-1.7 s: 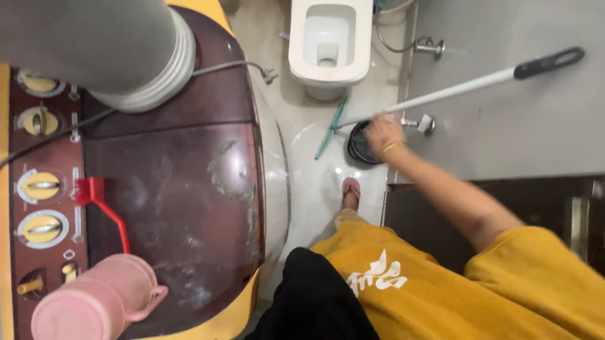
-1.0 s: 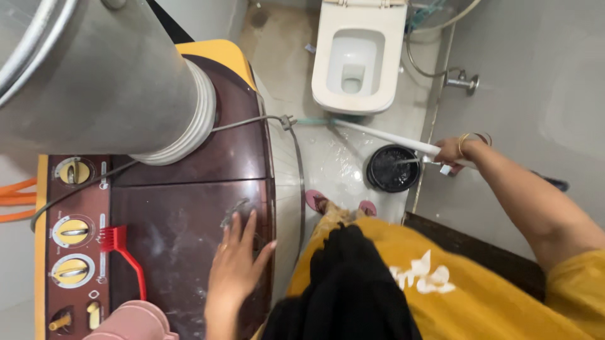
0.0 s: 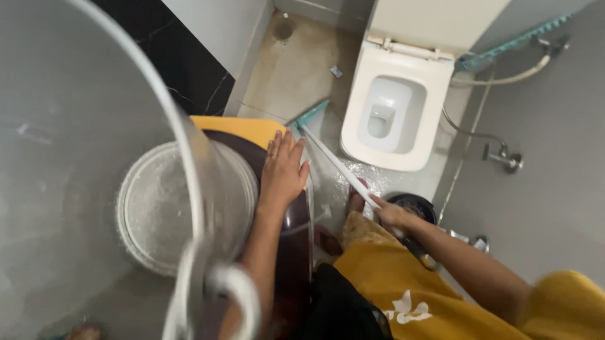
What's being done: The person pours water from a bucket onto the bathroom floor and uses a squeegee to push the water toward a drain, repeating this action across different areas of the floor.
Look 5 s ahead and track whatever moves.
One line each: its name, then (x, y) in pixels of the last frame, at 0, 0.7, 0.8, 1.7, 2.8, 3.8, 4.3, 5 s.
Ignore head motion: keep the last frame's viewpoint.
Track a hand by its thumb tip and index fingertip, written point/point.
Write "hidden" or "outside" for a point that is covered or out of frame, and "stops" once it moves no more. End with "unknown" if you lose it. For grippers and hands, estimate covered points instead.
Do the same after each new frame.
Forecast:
teal squeegee with white handle: (345, 172) (341, 130) (336, 116) (343, 111) (356, 36) outside outside outside
left hand: (307, 161)/(300, 139) (291, 118)/(282, 117) (292, 120)/(283, 118) (290, 118)/(281, 117) (289, 120)/(283, 123) stops
right hand: (375, 209)/(368, 195) (355, 171)/(356, 160) (346, 150)/(348, 139) (353, 146)/(358, 135) (396, 35)/(387, 29) outside outside outside

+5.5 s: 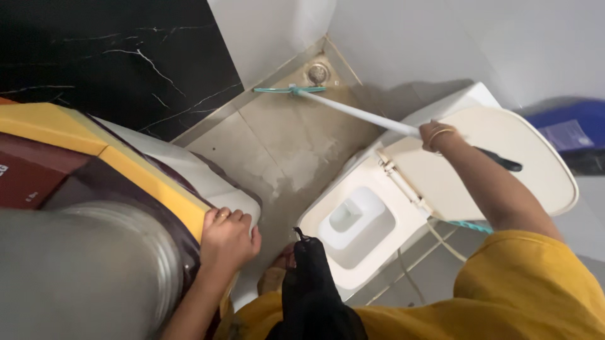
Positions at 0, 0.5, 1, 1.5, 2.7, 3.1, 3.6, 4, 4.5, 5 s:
teal squeegee with white handle: (378, 120) (341, 189) (351, 167) (342, 122) (357, 119) (340, 152) (314, 213) (333, 194) (344, 212) (355, 139)
left hand: (255, 228)/(245, 227) (256, 229)/(246, 225) (257, 228)/(247, 223) (257, 228)/(246, 223) (256, 229)/(247, 224) (257, 228)/(248, 225) (257, 228)/(248, 224) (257, 227)/(248, 223) (256, 228)/(248, 221) (241, 210)/(230, 210)
right hand: (428, 144)/(427, 139) (388, 235)/(387, 228) (402, 192)/(400, 186) (380, 146)/(380, 142) (396, 149)/(395, 142) (365, 205)/(368, 201) (340, 278)/(345, 270) (375, 221)/(375, 211) (380, 277)/(389, 269) (400, 193)/(398, 182)

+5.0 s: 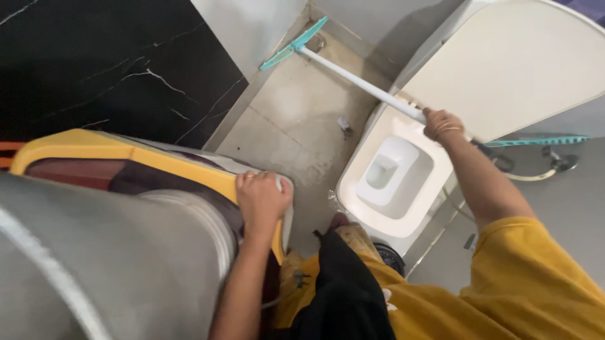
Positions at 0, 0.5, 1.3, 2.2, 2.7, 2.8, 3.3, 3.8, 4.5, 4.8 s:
teal squeegee with white handle: (369, 88) (374, 69) (379, 53) (348, 190) (344, 204) (346, 195) (341, 216) (342, 231) (339, 252) (341, 253)
left hand: (282, 176)/(272, 180) (246, 148)/(240, 150) (243, 143)/(236, 143) (248, 136)/(240, 135) (274, 226)/(272, 201) (271, 253)/(275, 224) (270, 298)/(255, 283) (274, 288)/(273, 274) (275, 279)/(270, 274) (274, 274)/(268, 272)
right hand: (429, 127)/(425, 117) (423, 74)/(415, 68) (434, 58)/(434, 56) (384, 239)/(384, 238) (373, 267)/(375, 263) (368, 259)/(369, 255) (367, 274)/(370, 270) (377, 290)/(380, 287) (369, 322)/(375, 314) (361, 326)/(373, 320)

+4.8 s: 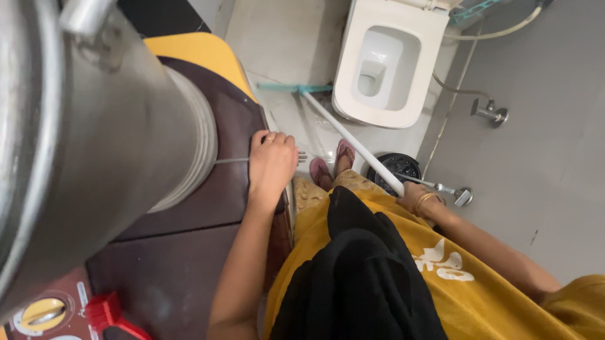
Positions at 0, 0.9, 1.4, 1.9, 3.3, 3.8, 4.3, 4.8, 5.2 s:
teal squeegee with white handle: (355, 144) (366, 181) (350, 206) (362, 226) (410, 222) (444, 249) (406, 230) (430, 294) (415, 296)
left hand: (296, 148)/(289, 148) (314, 232)/(305, 213) (310, 245)/(297, 230) (309, 244)/(297, 225) (305, 244)/(291, 229) (305, 240)/(292, 227) (303, 243)/(292, 231) (306, 238)/(293, 224) (304, 237)/(293, 224)
right hand: (395, 201)/(405, 195) (411, 242)/(417, 238) (375, 258)/(381, 260) (390, 287)/(395, 280) (457, 249)/(437, 224) (503, 272)/(468, 247) (452, 275)/(435, 243) (479, 327)/(450, 296) (465, 332)/(439, 300)

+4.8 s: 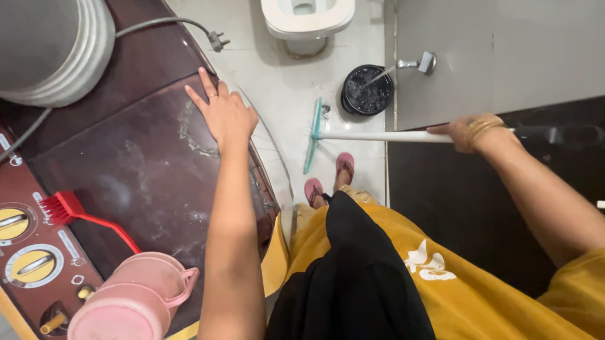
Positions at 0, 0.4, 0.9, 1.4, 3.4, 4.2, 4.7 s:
teal squeegee with white handle: (406, 137) (400, 154) (387, 141) (383, 185) (402, 29) (409, 8) (375, 57)
dark door with square pattern: (477, 208) (477, 208) (477, 208) (477, 208) hidden (338, 258) (338, 258)
left hand: (247, 107)/(231, 100) (245, 106)/(232, 101) (245, 105)/(234, 97) (250, 104)/(236, 97) (395, 35)/(404, 34) (404, 19)/(407, 19) (394, 46)/(400, 46)
right hand: (463, 142)/(427, 129) (458, 162)/(424, 148) (446, 159)/(415, 144) (420, 224)/(406, 194) unknown

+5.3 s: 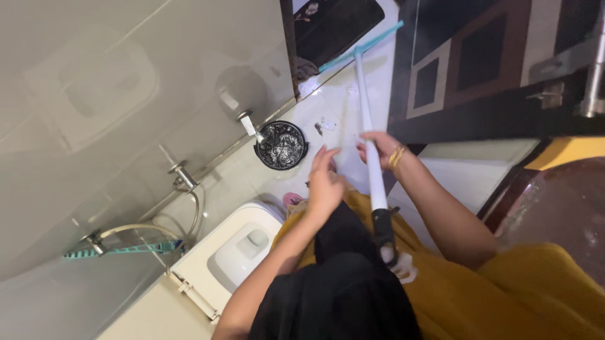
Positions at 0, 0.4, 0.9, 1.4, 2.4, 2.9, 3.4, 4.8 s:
teal squeegee with white handle: (369, 132) (371, 124) (323, 88) (364, 92) (392, 182) (387, 160) (396, 162) (382, 165)
left hand: (338, 175)/(339, 149) (313, 178)/(311, 167) (314, 174)/(312, 164) (301, 167)/(300, 158) (276, 184)/(276, 177) (279, 190)/(279, 183) (279, 195)/(279, 187) (272, 190)/(271, 182)
right hand: (364, 134)/(361, 135) (367, 147)/(369, 134) (320, 107)/(321, 100) (370, 125)/(369, 104) (397, 216)/(399, 192) (385, 183)/(387, 167) (404, 206)/(411, 187) (389, 191)/(389, 183)

